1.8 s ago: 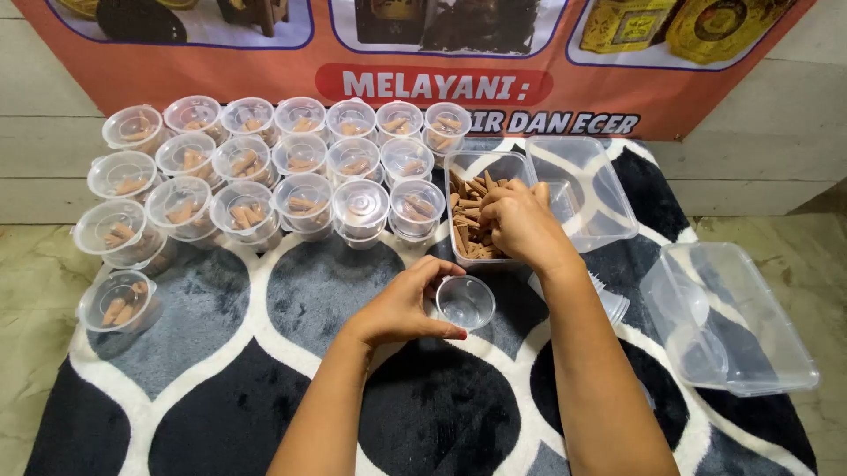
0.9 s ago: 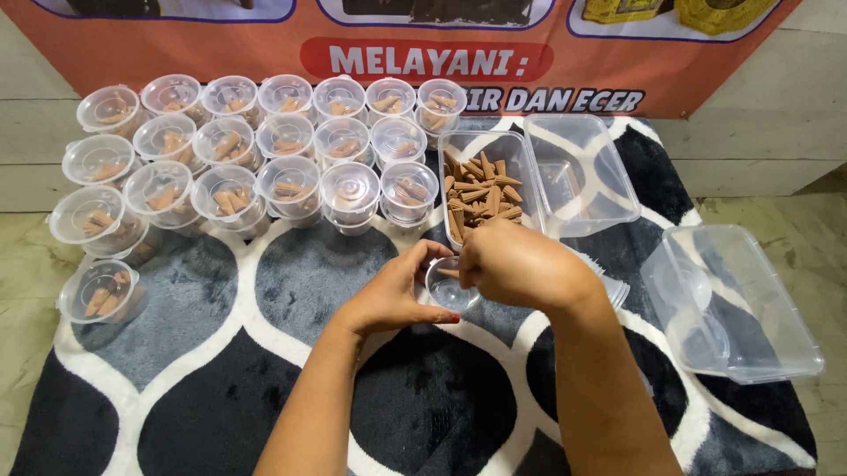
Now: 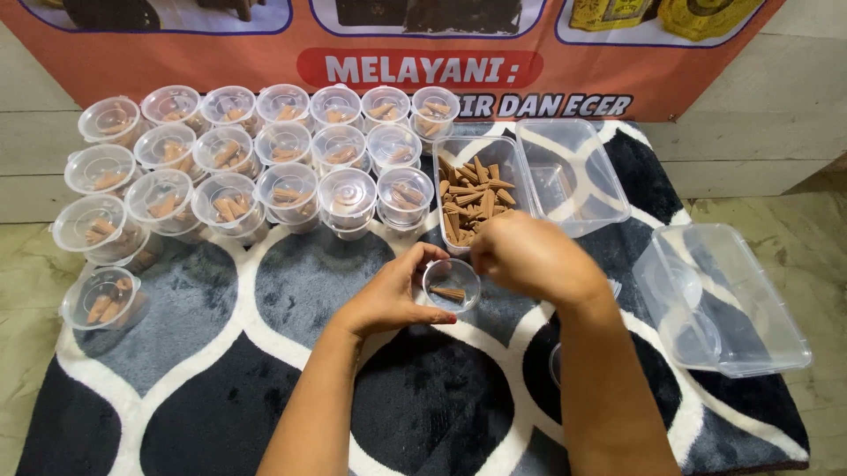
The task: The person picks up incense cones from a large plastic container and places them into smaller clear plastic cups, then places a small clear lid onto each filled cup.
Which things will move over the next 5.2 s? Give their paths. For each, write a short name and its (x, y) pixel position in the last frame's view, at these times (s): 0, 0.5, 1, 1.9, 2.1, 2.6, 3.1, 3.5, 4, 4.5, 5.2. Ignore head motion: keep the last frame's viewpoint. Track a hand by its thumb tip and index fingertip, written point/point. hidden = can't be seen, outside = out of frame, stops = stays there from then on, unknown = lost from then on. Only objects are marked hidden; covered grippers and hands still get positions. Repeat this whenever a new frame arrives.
brown incense cone: hidden hidden hidden hidden hidden hidden hidden hidden (453, 266) (440, 290) (443, 291)
right hand: (490, 265)/(480, 272) (469, 209)/(471, 219) (466, 213)/(474, 219) (468, 289)/(469, 293) (466, 290)/(468, 296) (460, 293)/(466, 298) (485, 217)/(486, 220) (471, 217)/(473, 218) (473, 271)/(472, 281) (456, 296)/(457, 301) (460, 222)/(463, 223)

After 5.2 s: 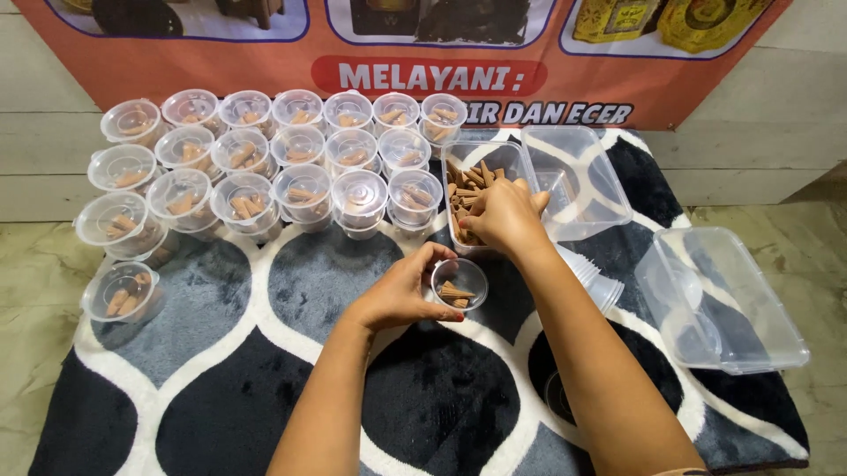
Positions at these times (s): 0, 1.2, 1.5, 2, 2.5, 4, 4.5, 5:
small clear plastic cup: (458, 286) (451, 283) (449, 284) (460, 286) (458, 285) (466, 305) (465, 310) (467, 312)
small clear round lid: hidden hidden hidden hidden hidden (555, 405) (560, 378) (471, 305)
left hand: (462, 318)/(454, 258) (458, 318)/(456, 256) (457, 318)/(455, 256) (460, 318)/(454, 257) (460, 319)/(454, 257) (460, 341)/(467, 280) (458, 348)/(468, 286) (460, 353)/(470, 290)
right hand: (467, 223)/(469, 224) (461, 279)/(471, 291) (466, 285)/(469, 297) (466, 231)/(462, 231) (456, 233)/(456, 232) (545, 414)/(561, 399) (572, 390)/(570, 373) (495, 292)/(489, 284)

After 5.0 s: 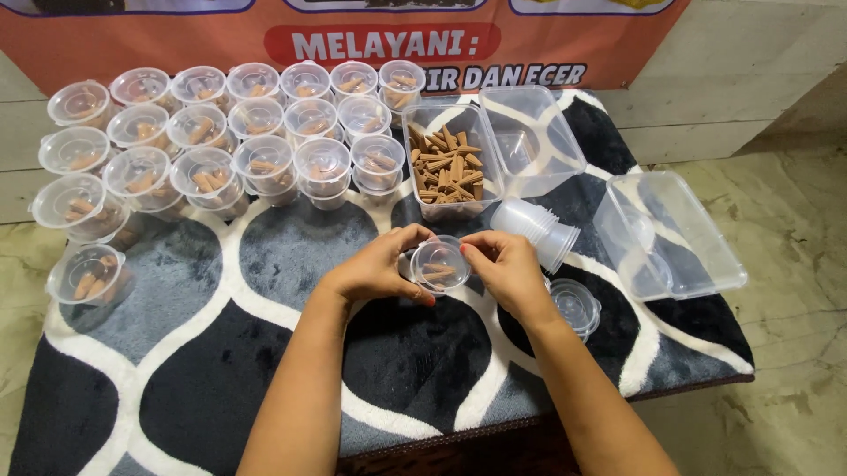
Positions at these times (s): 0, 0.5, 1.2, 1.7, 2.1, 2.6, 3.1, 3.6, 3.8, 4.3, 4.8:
left hand: (432, 306)/(438, 248) (439, 307)/(443, 247) (429, 305)/(435, 249) (434, 305)/(436, 249) (435, 312)/(436, 253) (432, 314)/(435, 253) (433, 310)/(431, 253) stops
right hand: (462, 248)/(457, 241) (453, 251)/(452, 245) (412, 279)/(449, 268) (425, 296)/(436, 259) (449, 297)/(444, 280) (432, 292)/(442, 274) (427, 289)/(442, 262) (421, 287)/(433, 242) (422, 297)/(434, 247) (452, 307)/(425, 260) (436, 279)/(466, 245)

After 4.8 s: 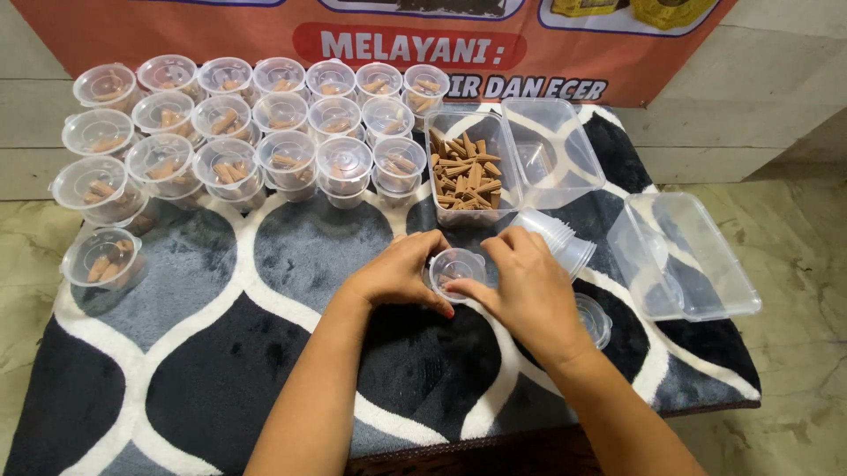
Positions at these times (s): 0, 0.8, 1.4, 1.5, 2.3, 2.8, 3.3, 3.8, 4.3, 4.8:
small clear plastic cup: (457, 276) (459, 275) (458, 278) (459, 278) (457, 282) (455, 279) (458, 285) (476, 264) (465, 270) (469, 280)
small clear round lid: (457, 272) (459, 271) (458, 274) (459, 274) (457, 278) (455, 273) (459, 280) (478, 258) (466, 266) (470, 272)
left hand: (448, 321)/(443, 261) (449, 318)/(443, 259) (449, 319)/(436, 264) (448, 319)/(436, 264) (447, 271)/(434, 266) (446, 269)/(434, 266) (453, 264)/(461, 257) (447, 219)/(474, 231) (449, 228)/(466, 258) (458, 248)/(458, 271)
right hand: (452, 286)/(483, 254) (446, 312)/(465, 248) (482, 311)/(441, 256) (484, 311)/(438, 257) (486, 306)/(447, 269) (473, 269)/(468, 265) (479, 273)/(467, 258) (497, 262)/(491, 241) (481, 282)/(478, 255) (459, 308)/(452, 289)

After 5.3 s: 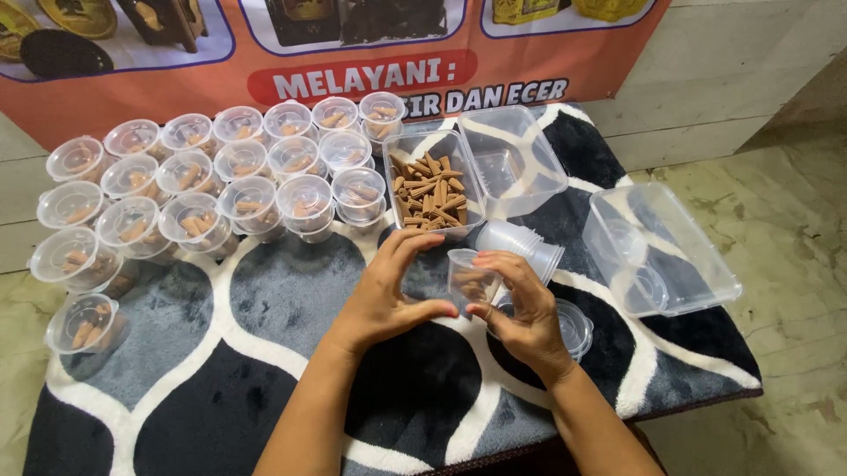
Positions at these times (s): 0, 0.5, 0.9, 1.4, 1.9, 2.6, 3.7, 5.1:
small clear plastic cup: (472, 280) (480, 282) (482, 279) (478, 273) (393, 281) (92, 306) (53, 318) (52, 318)
small clear round lid: (474, 260) (481, 265) (482, 262) (479, 257) (392, 268) (86, 295) (47, 310) (46, 313)
left hand: (458, 311)/(444, 235) (471, 294)/(473, 252) (469, 293)/(470, 253) (465, 287)/(459, 246) (385, 306)/(376, 280) (130, 330)/(95, 323) (70, 337)/(61, 317) (479, 308)/(445, 243)
right hand: (463, 306)/(478, 263) (466, 305)/(484, 262) (468, 303)/(489, 254) (479, 290)/(506, 253) (466, 293)/(474, 270) (462, 300)/(459, 308) (546, 303)/(547, 303) (525, 309)/(496, 289)

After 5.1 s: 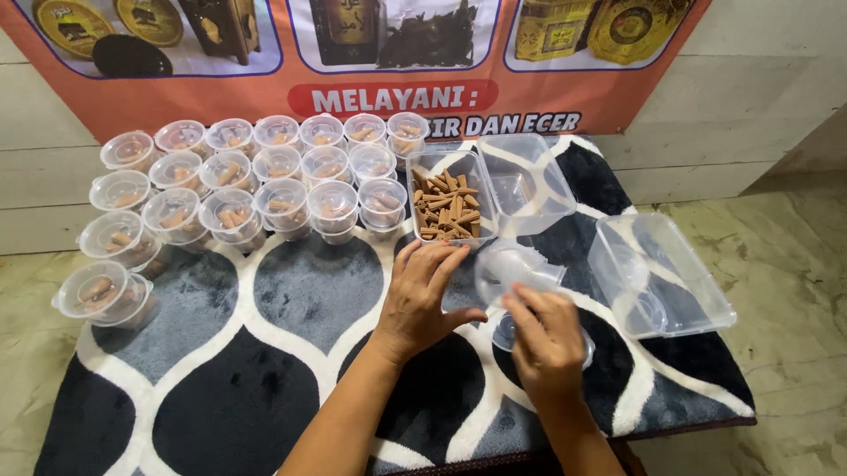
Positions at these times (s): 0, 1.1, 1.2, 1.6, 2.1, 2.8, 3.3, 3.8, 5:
small clear plastic cup: (500, 268) (421, 262) (422, 264) (422, 264) (423, 268) (411, 272) (409, 274) (422, 272) (417, 273)
stack of nested clear cups: (529, 272) (524, 231) stops
left hand: (491, 315)/(465, 251) (434, 289)/(415, 242) (435, 291)/(416, 243) (435, 291)/(417, 242) (433, 299)/(419, 248) (433, 300)/(413, 255) (435, 306)/(412, 262) (440, 300)/(416, 257) (436, 299)/(417, 256)
right hand: (535, 319)/(509, 296) (438, 223)/(448, 224) (441, 225)/(449, 226) (452, 222)/(453, 226) (430, 203)/(432, 215) (421, 259)/(424, 274) (416, 268)/(416, 282) (453, 190)/(465, 202) (434, 268)/(440, 275)

